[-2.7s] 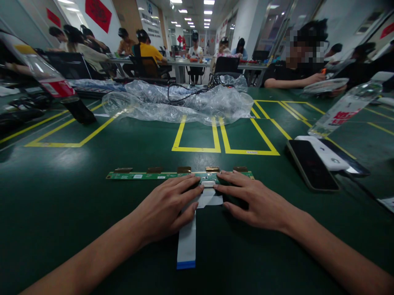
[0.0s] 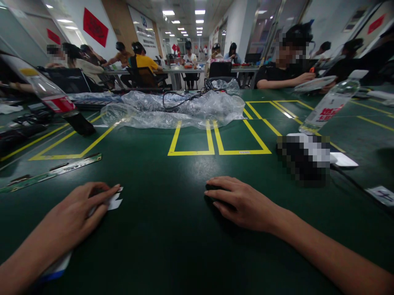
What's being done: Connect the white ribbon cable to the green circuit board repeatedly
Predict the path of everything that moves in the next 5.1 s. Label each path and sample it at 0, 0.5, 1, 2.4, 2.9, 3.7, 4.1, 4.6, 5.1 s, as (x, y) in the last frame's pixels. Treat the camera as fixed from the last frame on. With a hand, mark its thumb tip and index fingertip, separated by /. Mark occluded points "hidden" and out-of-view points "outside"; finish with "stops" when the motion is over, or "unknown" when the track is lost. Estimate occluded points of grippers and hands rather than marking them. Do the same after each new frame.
long green circuit board: (53, 173) (53, 173) (53, 173) (51, 173) (140, 162) (169, 170) (169, 176) (167, 182) (167, 182)
white ribbon cable with blue end: (95, 213) (174, 235) (178, 227) (206, 228) (205, 228) (206, 227) (202, 228) (199, 227) (191, 227)
left hand: (105, 200)/(116, 188) (196, 199)/(202, 192) (192, 198)/(197, 195) (81, 165)/(84, 173) (162, 178)/(158, 166) (184, 202)/(187, 179) (190, 202)/(194, 182) (197, 211)/(199, 185) (197, 210)/(200, 185)
right hand: (218, 204)/(204, 195) (216, 206)/(200, 191) (211, 211)/(199, 194) (211, 215)/(201, 190) (211, 218)/(200, 192) (213, 214)/(201, 192) (210, 217)/(199, 190) (208, 220)/(199, 188) (208, 213)/(200, 183)

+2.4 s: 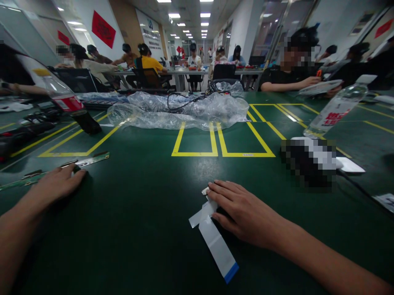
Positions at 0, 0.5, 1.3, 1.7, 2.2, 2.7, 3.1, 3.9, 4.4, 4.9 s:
long green circuit board: (58, 170) (145, 162) (174, 170) (174, 177) (172, 182) stops
white ribbon cable with blue end: (209, 229) (208, 230) (208, 228) (205, 229) (202, 228) (194, 228) (191, 229) (188, 229) stops
left hand: (87, 163)/(89, 170) (165, 178)/(161, 166) (187, 203)/(190, 180) (193, 203)/(197, 183) (200, 212)/(202, 186) (200, 211)/(203, 187) (198, 211)/(202, 187) (195, 210)/(201, 190) (196, 211)/(202, 191) (193, 207)/(201, 192)
right hand: (214, 217)/(204, 191) (214, 219)/(204, 193) (216, 216)/(204, 193) (213, 218)/(203, 191) (211, 221)/(202, 189) (211, 215)/(204, 184) (215, 210)/(206, 185) (216, 210)/(206, 187) (217, 209)/(207, 188) (220, 210)/(209, 189)

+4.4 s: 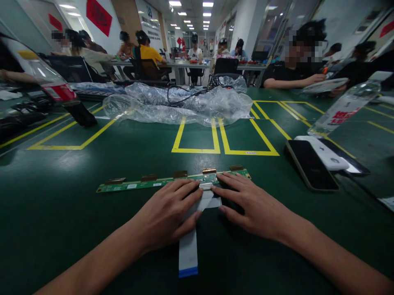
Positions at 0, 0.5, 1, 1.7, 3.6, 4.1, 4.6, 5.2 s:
long green circuit board: (175, 181) (174, 182) (174, 182) (177, 178) hidden (24, 162) stops
white ribbon cable with blue end: (190, 230) (189, 230) (191, 230) (188, 227) hidden hidden (118, 183) (203, 188)
left hand: (199, 212)/(205, 191) (196, 208)/(204, 192) (194, 207)/(204, 190) (192, 205)/(203, 188) unknown
right hand: (221, 209)/(209, 187) (224, 211)/(211, 188) (223, 209)/(211, 187) (222, 210)/(211, 186) (223, 211)/(208, 197) (223, 211)/(208, 197) (223, 211)/(208, 198) (220, 210)/(209, 186)

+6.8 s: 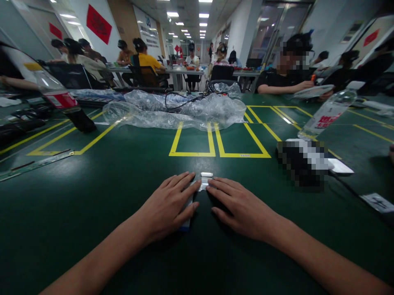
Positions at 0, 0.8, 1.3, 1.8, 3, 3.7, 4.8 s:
long green circuit board: (30, 167) (46, 167) (54, 167) (146, 173) (167, 177) (171, 177) (175, 178)
white ribbon cable with blue end: (191, 199) (188, 203) (187, 207) (186, 217) (187, 221) (186, 226) (184, 228)
right hand: (214, 211)/(204, 188) (218, 204)/(206, 183) (212, 209)/(205, 183) (212, 216)/(202, 189) (213, 217)/(202, 190) (209, 222)/(199, 190) (215, 212)/(204, 189)

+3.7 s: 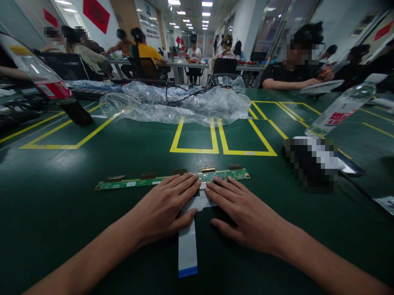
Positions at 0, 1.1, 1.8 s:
left hand: (196, 210)/(203, 183) (197, 215)/(205, 188) (192, 212)/(203, 191)
right hand: (213, 224)/(202, 189) (220, 214)/(207, 189) (223, 213)/(209, 191)

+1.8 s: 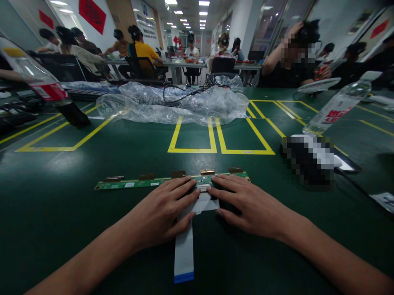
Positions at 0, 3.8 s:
long green circuit board: (173, 180) outside
white ribbon cable with blue end: (187, 231) (61, 224)
left hand: (190, 212)/(201, 191) (80, 209)/(91, 197)

